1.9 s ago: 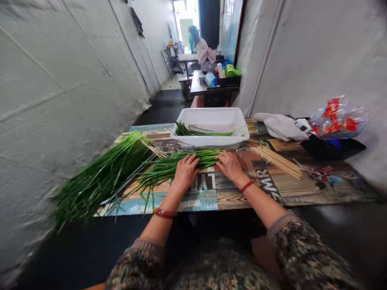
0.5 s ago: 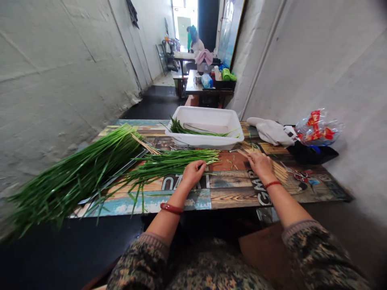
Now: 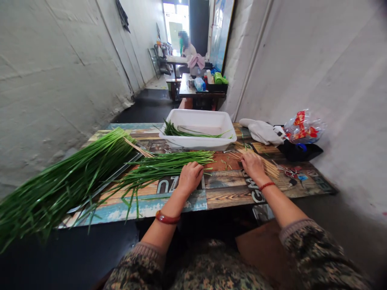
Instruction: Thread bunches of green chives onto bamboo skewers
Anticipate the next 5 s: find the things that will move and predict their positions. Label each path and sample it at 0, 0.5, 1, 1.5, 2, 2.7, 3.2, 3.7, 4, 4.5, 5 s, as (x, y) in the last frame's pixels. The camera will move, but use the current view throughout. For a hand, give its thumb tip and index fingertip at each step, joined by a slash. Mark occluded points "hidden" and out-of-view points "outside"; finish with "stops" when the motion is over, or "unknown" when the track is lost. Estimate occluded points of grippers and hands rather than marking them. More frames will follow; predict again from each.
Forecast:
bamboo skewer: hidden hidden hidden (232, 175) (219, 174) (217, 172) (217, 176) (216, 176) stops
small bunch of green chives: hidden hidden (165, 176) (163, 171) (163, 169) (168, 163) stops
left hand: (203, 170)/(203, 171) (202, 174)/(203, 173) (200, 168)/(201, 168) (200, 159)/(199, 161) (196, 158)/(196, 159) (200, 158)/(200, 161) stops
right hand: (243, 159)/(241, 161) (239, 161)/(238, 160) (239, 160)/(238, 161) (224, 152)/(215, 152) (207, 155)/(204, 152) (202, 154)/(202, 157) stops

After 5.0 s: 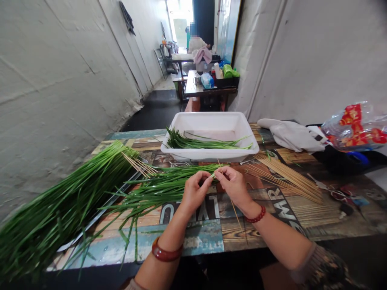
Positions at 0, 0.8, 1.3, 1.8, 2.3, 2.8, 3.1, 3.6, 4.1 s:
bamboo skewer: (232, 204) (235, 202) (243, 214) (238, 210) (238, 210) (237, 209) (240, 204) (235, 203) (234, 203)
small bunch of green chives: (171, 190) (172, 192) (167, 193) (171, 196) (173, 195) (172, 196) (170, 194) (166, 195) (165, 196)
left hand: (212, 179)/(212, 180) (213, 179)/(210, 188) (205, 177)/(205, 185) (212, 182)/(208, 193) (213, 183)/(212, 193) (215, 182)/(209, 194) (210, 179)/(210, 186) (207, 177)/(207, 184) (207, 178)/(206, 184)
right hand: (216, 173)/(216, 176) (219, 172)/(216, 172) (220, 175)/(213, 170) (215, 176)/(218, 185) (217, 175)/(220, 184) (215, 175)/(218, 185) (226, 169)/(219, 167) (214, 185)/(209, 183) (214, 185)/(207, 184)

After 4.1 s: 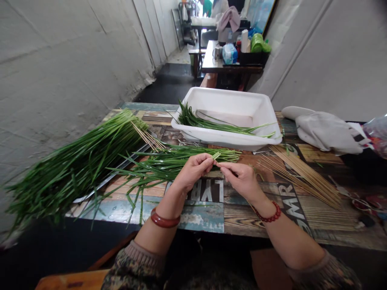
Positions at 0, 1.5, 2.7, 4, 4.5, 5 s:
left hand: (216, 159)/(214, 166) (218, 162)/(215, 171) (218, 163)/(215, 172) (219, 163)/(210, 175) (218, 164)/(216, 170) (216, 161)/(214, 168)
right hand: (222, 169)/(215, 166) (222, 167)/(218, 171) (223, 167)/(218, 172) (222, 168)/(218, 174) (219, 167)/(220, 157) (219, 168)/(218, 160)

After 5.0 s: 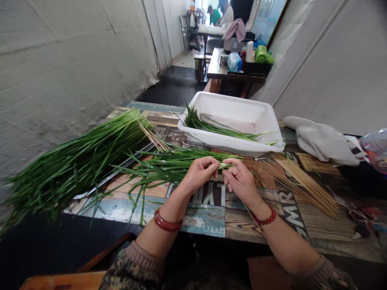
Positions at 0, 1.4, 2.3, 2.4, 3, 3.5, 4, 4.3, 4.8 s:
bamboo skewer: (243, 201) (244, 226) (244, 227) (244, 227) (250, 231) (253, 231) (251, 231) (250, 229) (251, 228)
small bunch of green chives: (174, 173) (182, 176) (181, 179) (181, 179) (183, 180) (183, 182) (185, 185) stops
left hand: (222, 164)/(219, 171) (229, 176)/(223, 184) (223, 164)/(226, 163) (225, 165)/(227, 163) (227, 166)/(226, 167) (230, 171)/(231, 168) (234, 173)/(235, 173) stops
right hand: (223, 171)/(223, 163) (228, 180)/(228, 183) (234, 183)/(232, 181) (235, 183)/(232, 181) (235, 183)/(233, 181) (240, 183)/(239, 181) (237, 182)/(234, 174) stops

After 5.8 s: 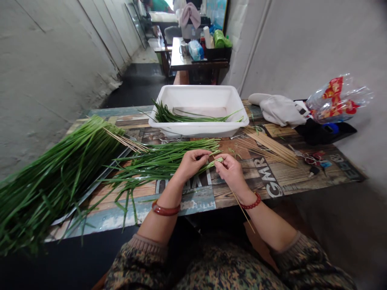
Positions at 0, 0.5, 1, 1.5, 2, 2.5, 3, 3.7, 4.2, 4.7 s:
small bunch of green chives: (169, 176) (170, 177) (170, 177) (170, 177) (170, 176) (170, 177) (169, 177) (170, 183) stops
left hand: (209, 157)/(213, 155) (208, 157)/(212, 156) (209, 158)/(213, 157) (210, 158)/(213, 158) (209, 158)/(212, 159) (211, 161)/(214, 163) (211, 163)/(213, 164) (207, 167)/(209, 168) (208, 170)/(208, 170) (202, 154)/(205, 154)
right hand: (215, 162)/(215, 160) (215, 162)/(212, 158) (215, 162)/(212, 158) (215, 162)/(215, 150) (215, 162)/(216, 154) (215, 160)/(218, 159) (220, 156)/(215, 159) (215, 163)/(215, 169) (214, 164)/(215, 171) (218, 161)/(217, 167)

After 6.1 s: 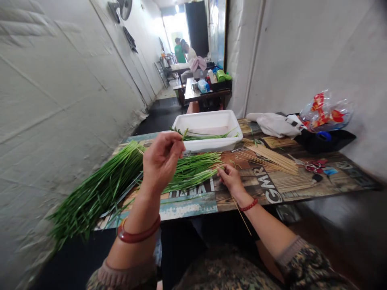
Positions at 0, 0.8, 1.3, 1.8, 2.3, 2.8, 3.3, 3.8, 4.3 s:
bamboo skewer: (235, 201) (235, 186) (231, 178) (233, 179) (233, 180) (234, 183) (234, 183) (233, 181) (233, 180)
small bunch of green chives: (178, 183) (180, 177) (182, 177) (183, 176) (183, 177) stops
left hand: (180, 143)/(182, 139) (209, 158)/(211, 158) (208, 157)/(211, 157) (208, 156)/(211, 158) (209, 158)/(211, 158) (209, 159)/(212, 160) (210, 159)/(213, 161) (209, 158)/(211, 159) (208, 157)/(211, 159)
right hand: (217, 167)/(217, 169) (214, 156)/(212, 159) (213, 157)/(210, 158) (214, 157)/(211, 158) (214, 157)/(211, 158) (213, 158)/(211, 160) (212, 158)/(213, 163) (213, 159)/(212, 159) (213, 159)/(211, 159)

